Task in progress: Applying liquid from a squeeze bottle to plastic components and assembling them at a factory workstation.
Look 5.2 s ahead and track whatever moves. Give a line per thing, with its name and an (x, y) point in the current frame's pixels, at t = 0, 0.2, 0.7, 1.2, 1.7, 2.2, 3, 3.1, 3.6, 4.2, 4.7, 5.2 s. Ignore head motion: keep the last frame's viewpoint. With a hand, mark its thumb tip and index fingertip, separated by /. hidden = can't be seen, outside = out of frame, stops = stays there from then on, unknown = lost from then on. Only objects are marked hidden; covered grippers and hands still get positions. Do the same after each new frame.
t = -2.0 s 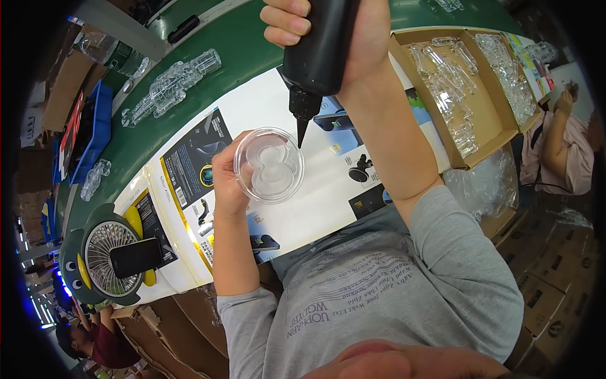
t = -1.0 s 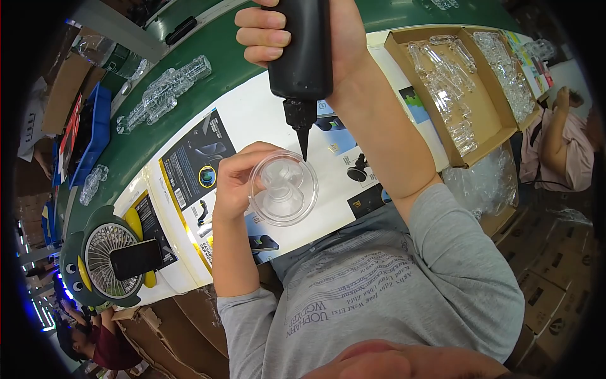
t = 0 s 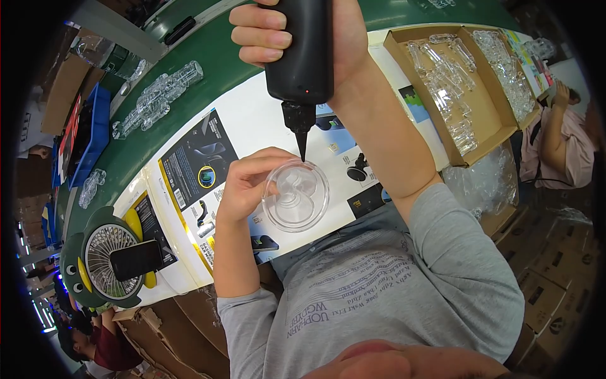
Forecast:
black squeeze bottle: (299, 59) (298, 60) (292, 65) (288, 69) (294, 66) (283, 76) (272, 85) (278, 80) (265, 95) (281, 47) (255, 35) (275, 85)
clear plastic legs piece with round rim: (294, 195) (296, 196) (302, 199) (306, 200) (300, 200) (312, 203) (313, 204) (313, 204) (315, 204) (305, 195) (303, 189) (288, 191)
left hand: (281, 195)/(295, 161) (281, 196)/(295, 163) (287, 197)/(298, 169) (293, 201)/(306, 169) (286, 199)/(299, 169) (297, 199)/(310, 175) (299, 197)/(313, 178) (298, 197)/(314, 178) (298, 196)/(314, 178) (291, 193)/(309, 168) (289, 186)/(306, 166) (283, 189)/(300, 166)
right hand: outside outside outside/(270, 3) outside/(260, 7) outside/(268, 3) outside/(248, 23) outside/(239, 32) outside/(235, 31) (230, 17)/(220, 56) outside (253, 42)/(238, 35) (265, 123)/(267, 124)

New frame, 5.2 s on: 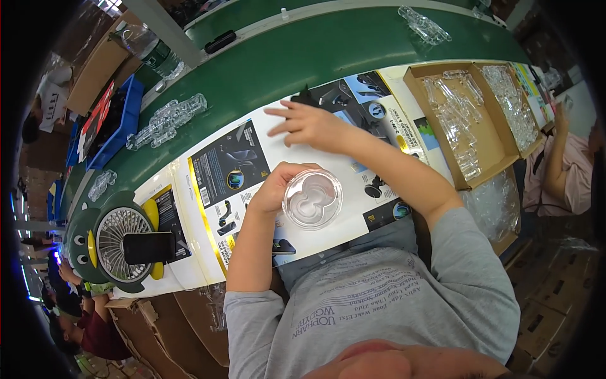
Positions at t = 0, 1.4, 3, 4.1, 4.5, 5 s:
clear plastic legs piece with round rim: (312, 198) (276, 121) (344, 30) (260, 166) (275, 129) (284, 119)
clear plastic robot torso with head and arms: (424, 27) (424, 27) (370, 8) (223, 139) (211, 153) (213, 141)
left hand: (309, 194)/(324, 178) (261, 133)/(248, 112) (236, 130)/(245, 118) (181, 143)/(198, 126) (169, 149)/(187, 128) (171, 152)/(186, 132)
right hand: (296, 138)/(298, 139) (286, 144)/(284, 113) (351, 11)/(347, 18) (276, 179)/(265, 157) (276, 160)/(284, 120) (285, 152)/(294, 101)

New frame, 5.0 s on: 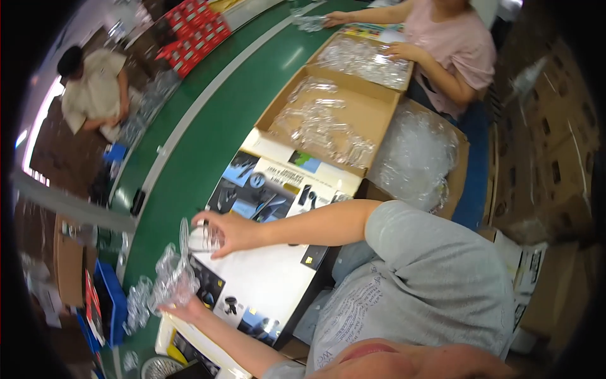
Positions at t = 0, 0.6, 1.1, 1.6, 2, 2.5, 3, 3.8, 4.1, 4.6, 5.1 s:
clear plastic legs piece with round rim: (201, 239) (216, 253) (216, 253) (216, 255) (218, 254) (221, 255) (215, 261) (215, 272) (219, 278) (221, 281) (220, 283)
clear plastic robot torso with head and arms: (173, 280) (167, 285) (168, 285) (168, 285) (172, 280) (178, 275) (176, 273) (183, 268) (184, 275) (193, 274) (188, 278)
left hand: (156, 302)/(159, 283) (159, 291)/(159, 277) (162, 288)/(156, 269) (162, 287)/(154, 270) (163, 286)/(161, 268) (167, 284)/(167, 266) (155, 296)/(154, 274) (129, 286)/(115, 266) (133, 279)/(119, 264) (138, 304)/(124, 275) (129, 306)/(120, 279)
right hand: (218, 259)/(198, 221) (234, 264)/(206, 242) (234, 263)/(206, 242) (234, 266)/(204, 246) (235, 265)/(206, 244) (236, 264)/(209, 244) (233, 273)/(204, 249) (230, 286)/(212, 267) (236, 297)/(214, 283) (236, 294)/(216, 275) (236, 299)/(216, 280)

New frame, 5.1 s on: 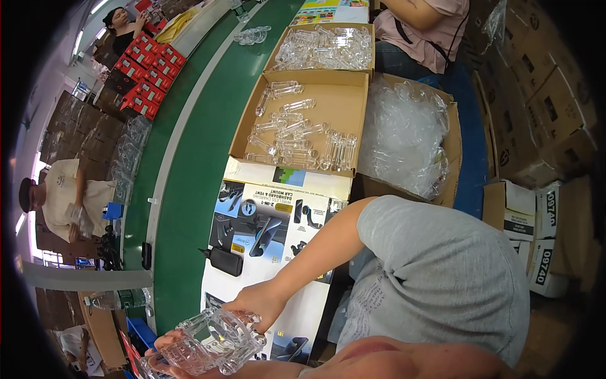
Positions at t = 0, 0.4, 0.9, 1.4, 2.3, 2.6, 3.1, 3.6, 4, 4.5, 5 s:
clear plastic legs piece with round rim: (242, 320) (242, 318) (247, 310) (253, 302) (234, 294) (186, 313) (174, 293) (172, 296) stops
clear plastic robot torso with head and arms: (204, 345) (203, 342) (206, 344) (207, 343) (197, 348) (151, 308) (171, 239) (178, 241) (174, 264) stops
left hand: (168, 369)/(153, 348) (169, 365)/(155, 349) (184, 371)/(151, 349) (194, 364)/(158, 341) (226, 352)/(156, 354) (167, 304)/(133, 316) (182, 238)/(159, 218) (183, 237)/(162, 224) (230, 332)/(223, 328) outside (346, 376)/(347, 376)
right hand: (262, 331)/(239, 318) (260, 329)/(233, 315) (259, 327)/(225, 315) (258, 322)/(230, 311) (245, 314)/(206, 287) (243, 306)/(239, 305) (243, 306)/(240, 303) (240, 309)/(239, 305) (241, 307)/(241, 303) (243, 299)/(242, 296) (240, 300)/(239, 297)

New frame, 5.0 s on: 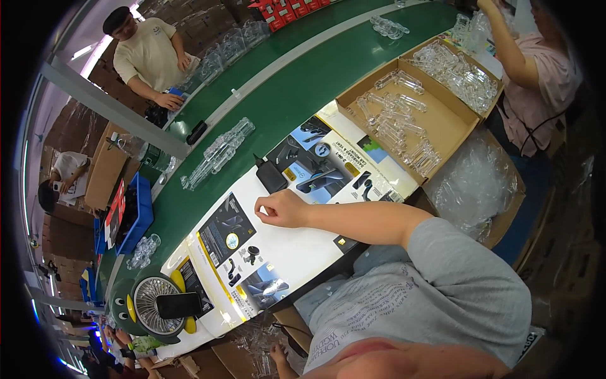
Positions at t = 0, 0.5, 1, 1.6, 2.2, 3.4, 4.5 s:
black squeeze bottle: (270, 176) (270, 176) (270, 176) (274, 180) (274, 177) (255, 134) (259, 154)
clear plastic legs piece with round rim: hidden hidden (278, 348) (234, 288) (234, 283) (253, 196) (260, 202)
left hand: (277, 344)/(277, 345) (297, 345)/(287, 341) (279, 350)/(278, 333) (217, 296)/(212, 290) (233, 292)/(221, 274) (273, 200)/(249, 186) (276, 203)/(251, 187)
right hand: (260, 216)/(262, 213) (263, 215)/(264, 211) (264, 210)/(265, 207) (278, 176)/(263, 179) (279, 180)/(266, 185) (239, 113)/(243, 99) (259, 101)/(250, 130)

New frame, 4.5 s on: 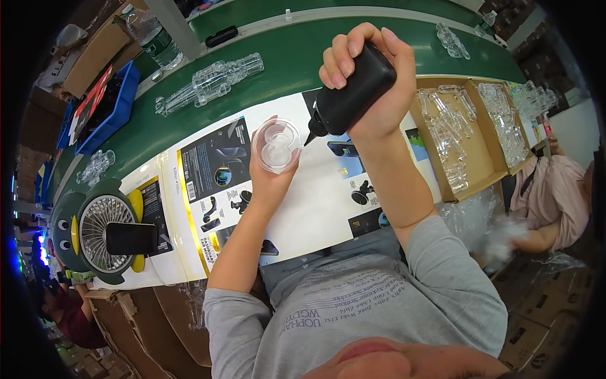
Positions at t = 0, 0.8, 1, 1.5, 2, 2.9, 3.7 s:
black squeeze bottle: (352, 90) (348, 91) (349, 90) (351, 88) (353, 84) (356, 78) (362, 74)

